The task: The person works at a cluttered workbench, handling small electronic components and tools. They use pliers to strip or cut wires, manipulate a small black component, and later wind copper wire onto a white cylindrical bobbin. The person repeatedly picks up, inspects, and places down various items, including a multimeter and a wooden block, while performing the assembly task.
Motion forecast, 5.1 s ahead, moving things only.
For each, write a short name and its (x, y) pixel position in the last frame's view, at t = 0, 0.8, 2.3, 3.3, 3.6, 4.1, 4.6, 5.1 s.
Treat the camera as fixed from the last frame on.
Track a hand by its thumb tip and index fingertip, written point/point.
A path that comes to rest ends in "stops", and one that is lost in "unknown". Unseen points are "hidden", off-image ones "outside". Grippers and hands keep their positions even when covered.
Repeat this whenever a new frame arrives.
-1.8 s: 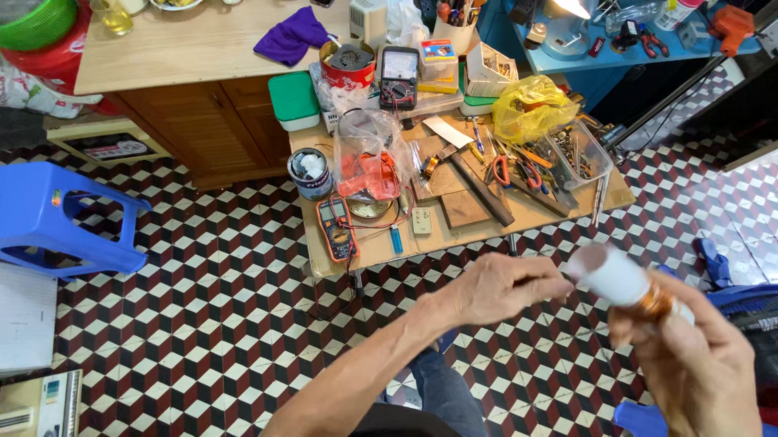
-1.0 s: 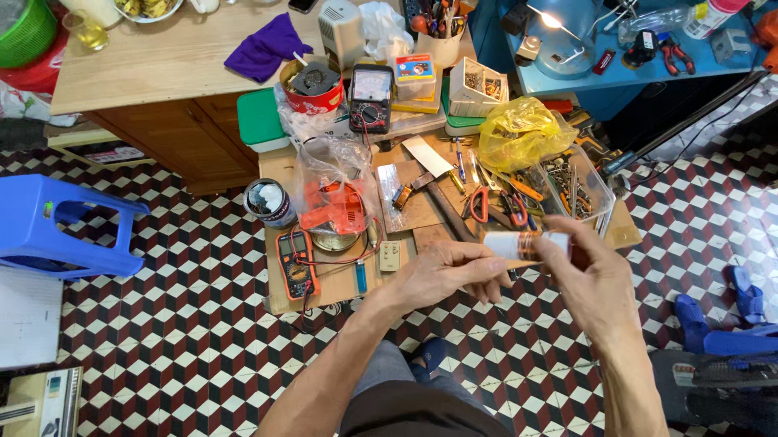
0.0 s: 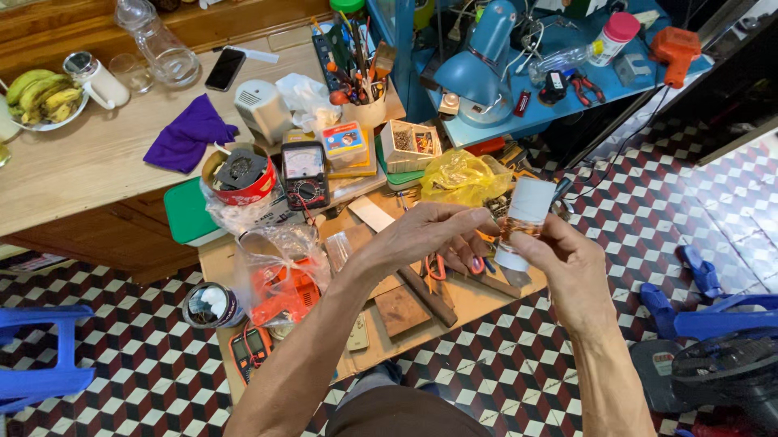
white bobbin wound with copper wire: (524, 223) (578, 235) (595, 257) (601, 268) (615, 268) (603, 266) (634, 251) (653, 244)
left hand: (477, 215)/(485, 237) (420, 238)/(428, 235) (350, 203)/(365, 206) (323, 189)/(343, 166) (350, 257)/(340, 326) (294, 151)/(310, 135) (342, 255)/(319, 285) (360, 212)/(323, 150)
right hand: (516, 240)/(512, 218) (581, 243)/(559, 227) (607, 259)/(581, 247) (609, 272)/(592, 262) (625, 269)/(602, 258) (616, 271)/(591, 261) (646, 254)/(621, 242) (666, 250)/(638, 236)

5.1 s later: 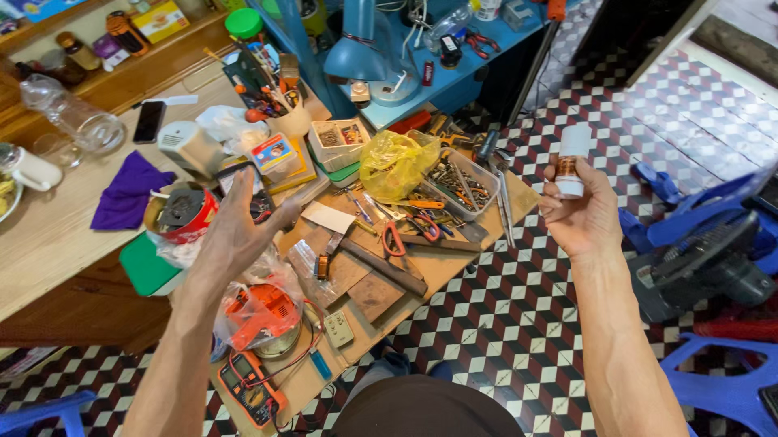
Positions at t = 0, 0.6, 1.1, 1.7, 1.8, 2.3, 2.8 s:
white bobbin wound with copper wire: (571, 161) (525, 153) (502, 122) (518, 125) (519, 125) (549, 126) (613, 152)
left hand: (298, 211)/(249, 165) (181, 147)/(188, 133) (185, 141)/(199, 132) (174, 131)/(198, 179) (177, 133)/(201, 174) (291, 206)/(288, 202) (230, 194)/(240, 177)
right hand: (582, 162)/(559, 158) (531, 152)/(515, 150) (506, 119)/(494, 121) (521, 120)/(511, 123) (525, 121)/(514, 123) (553, 127)/(548, 127) (618, 153)/(609, 153)

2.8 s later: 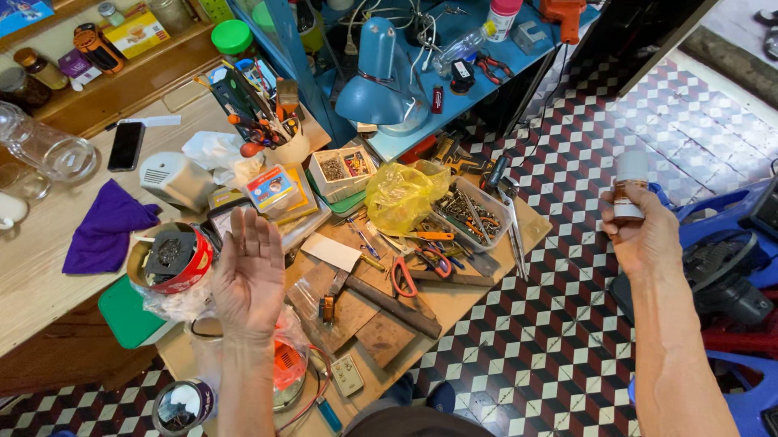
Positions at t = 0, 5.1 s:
left hand: (227, 239)/(238, 220) outside

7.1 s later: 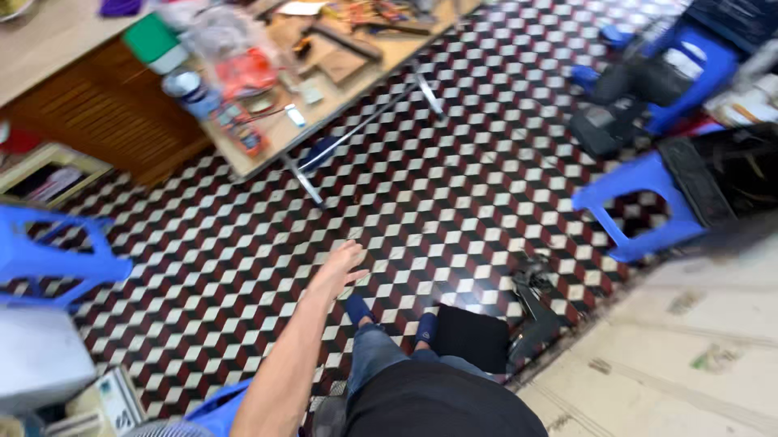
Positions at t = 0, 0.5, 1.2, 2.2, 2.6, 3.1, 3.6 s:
white bobbin wound with copper wire: (642, 232) (472, 260) (426, 274) (362, 250) (346, 244) (331, 246) (291, 147)
left hand: (359, 242)/(356, 236) (459, 286)/(465, 247) (405, 284)/(408, 257) (369, 262)/(358, 244) (351, 258)/(342, 241) (291, 238)/(315, 232) (268, 160)/(277, 156)
right hand: (726, 237)/(703, 242) (482, 275)/(469, 265) (445, 226)/(440, 234) (410, 259)/(407, 270) (398, 257)/(398, 270) (373, 200)/(363, 211) (331, 197)/(336, 209)

